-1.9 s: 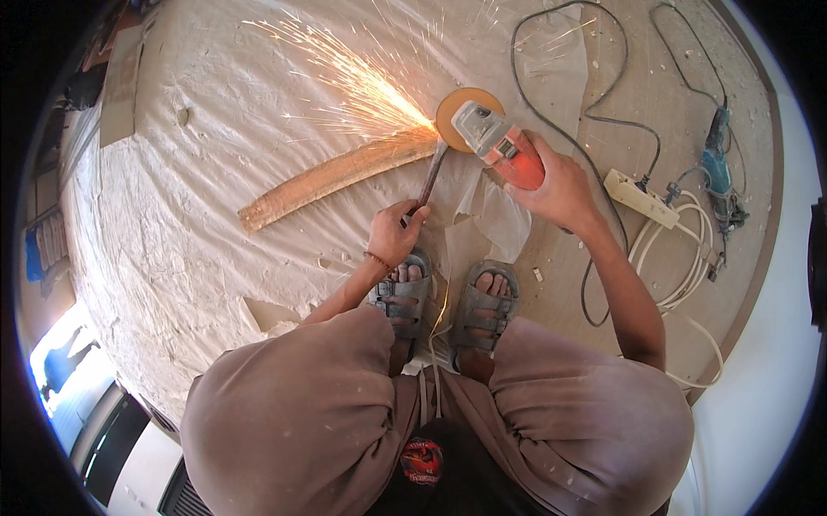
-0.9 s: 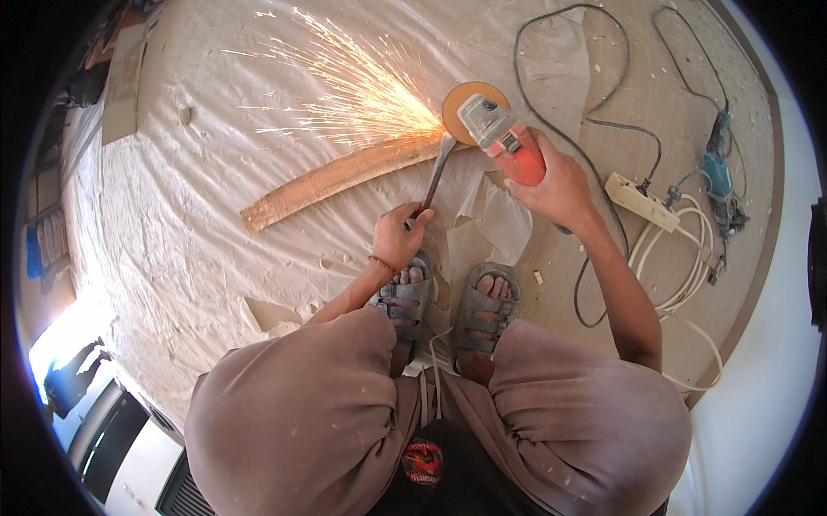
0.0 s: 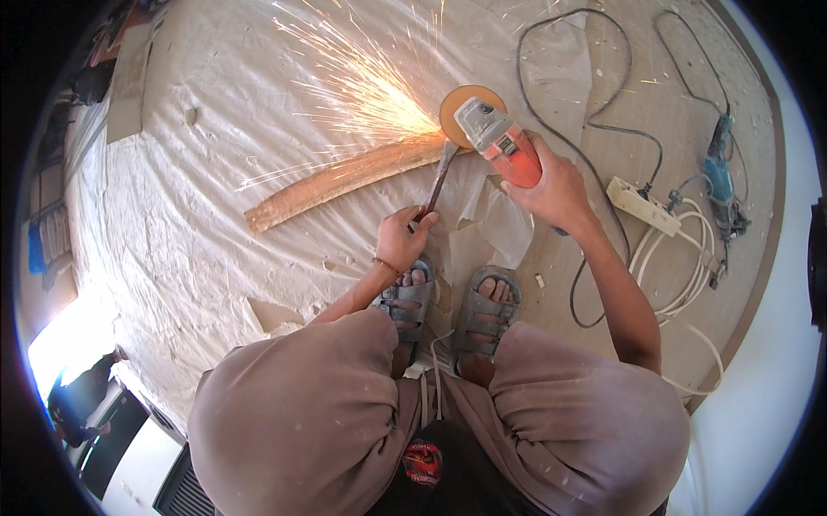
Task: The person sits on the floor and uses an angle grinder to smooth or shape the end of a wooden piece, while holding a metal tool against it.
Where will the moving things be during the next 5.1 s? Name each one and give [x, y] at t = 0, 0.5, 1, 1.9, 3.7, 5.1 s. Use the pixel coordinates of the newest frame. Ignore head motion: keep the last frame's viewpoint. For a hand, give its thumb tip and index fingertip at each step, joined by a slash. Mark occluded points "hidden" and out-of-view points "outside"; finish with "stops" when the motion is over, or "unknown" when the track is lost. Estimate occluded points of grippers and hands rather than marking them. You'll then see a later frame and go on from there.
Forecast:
orange angle grinder: [503, 142] [497, 144] [492, 146] [497, 155] [517, 161] [512, 152]

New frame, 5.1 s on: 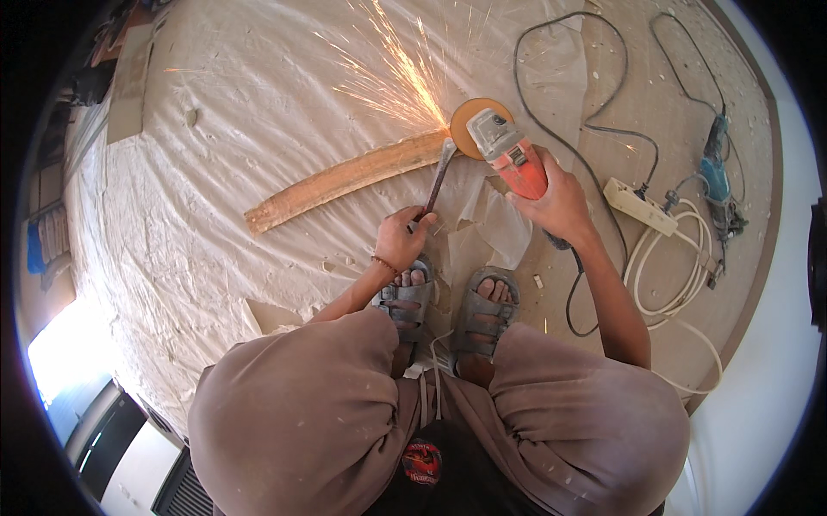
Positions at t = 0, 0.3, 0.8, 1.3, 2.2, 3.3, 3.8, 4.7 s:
orange angle grinder: [510, 154] [506, 153] [504, 150] [503, 145] [498, 144] stops
right hand: [514, 196]/[530, 149] [511, 196]/[528, 147] [508, 193]/[524, 145] [505, 189]/[523, 142] [500, 188]/[518, 139] stops

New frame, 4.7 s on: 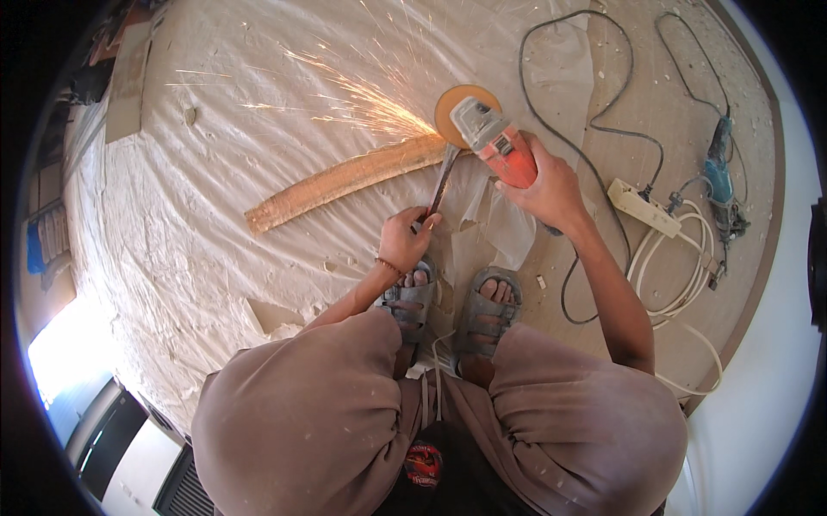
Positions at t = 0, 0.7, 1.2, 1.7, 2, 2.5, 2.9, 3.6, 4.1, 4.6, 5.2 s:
orange angle grinder: [496, 142] [498, 149] [504, 146] [507, 145] [510, 147] [552, 149] [570, 161] [572, 172] [547, 197] [534, 190] [528, 183]
metal chisel: [441, 184] [438, 186] [440, 182] [441, 182] [441, 181] [426, 192] [440, 193] [417, 151] [429, 130] [433, 137] [435, 135]
left hand: [436, 217]/[429, 214] [435, 217]/[428, 215] [434, 217]/[428, 215] [434, 216]/[427, 214] [435, 216]/[428, 216] [424, 218]/[435, 223] [442, 228]/[456, 220] [379, 170]/[387, 156] [422, 105]/[404, 115] [423, 104]/[406, 112] [424, 108]/[414, 112]
right hand: [503, 185]/[518, 135] [507, 190]/[521, 138] [511, 189]/[526, 139] [513, 190]/[529, 139] [514, 191]/[531, 141] [545, 193]/[573, 148] [554, 206]/[580, 163] [557, 219]/[584, 175] [540, 240]/[566, 196] [529, 235]/[550, 187] [528, 227]/[547, 175]

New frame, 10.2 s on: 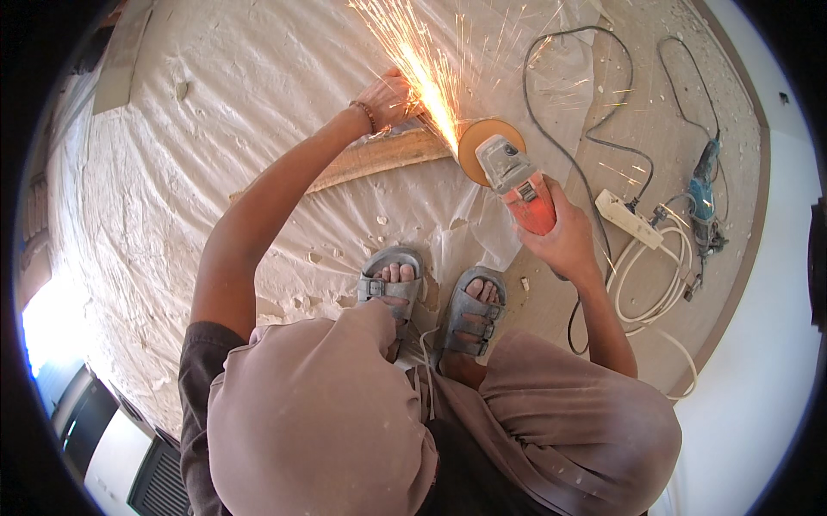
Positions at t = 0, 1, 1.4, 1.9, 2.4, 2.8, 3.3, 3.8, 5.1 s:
orange angle grinder: [518, 184] [518, 181] [554, 178] [525, 189] [517, 191] [520, 186] [516, 187] [515, 174] [508, 177]
left hand: [419, 104]/[410, 98] [422, 101]/[404, 105] [416, 104]/[416, 95] [393, 107]/[407, 94] [393, 106]/[407, 96] [394, 104]/[412, 93] [396, 105]/[411, 93] [369, 110]/[379, 96] [387, 109]/[395, 97]
right hand: [520, 225]/[540, 177] [519, 223]/[541, 175] [541, 221]/[569, 177] [521, 233]/[544, 185] [523, 230]/[541, 181] [524, 227]/[543, 178] [522, 225]/[540, 177] [513, 219]/[537, 167] [513, 221]/[535, 171]

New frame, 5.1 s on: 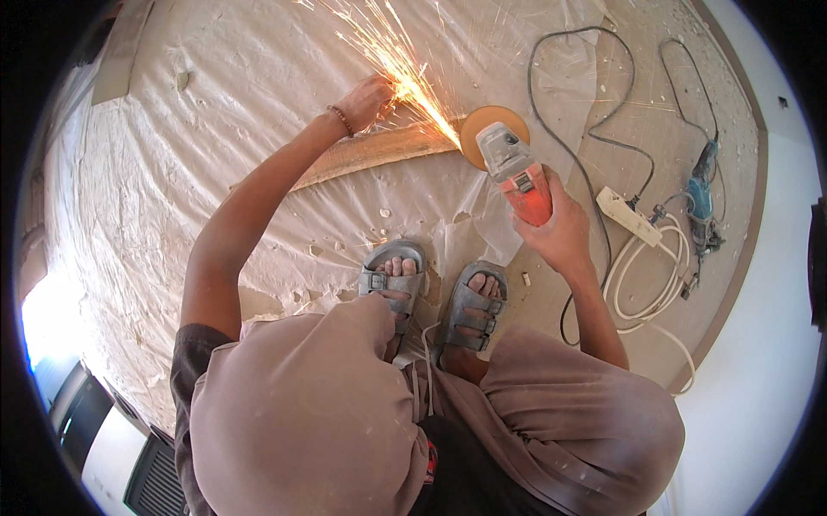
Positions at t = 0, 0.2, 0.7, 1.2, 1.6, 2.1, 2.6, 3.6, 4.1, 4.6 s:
orange angle grinder: [516, 173] [518, 175] [523, 170] [518, 170] [518, 163] [536, 165] [525, 171] [535, 178] [529, 184] [538, 181]
left hand: [395, 102]/[404, 91] [396, 110]/[402, 95] [395, 102]/[410, 87] [397, 108]/[409, 90] [404, 105]/[416, 87] stops
right hand: [519, 216]/[543, 167] [520, 218]/[542, 167] [522, 215]/[548, 164] [518, 214]/[543, 164] [518, 207]/[544, 158] [530, 209]/[555, 163] [520, 217]/[548, 167] [529, 221]/[555, 174] [528, 228]/[551, 178] [536, 223]/[559, 176]

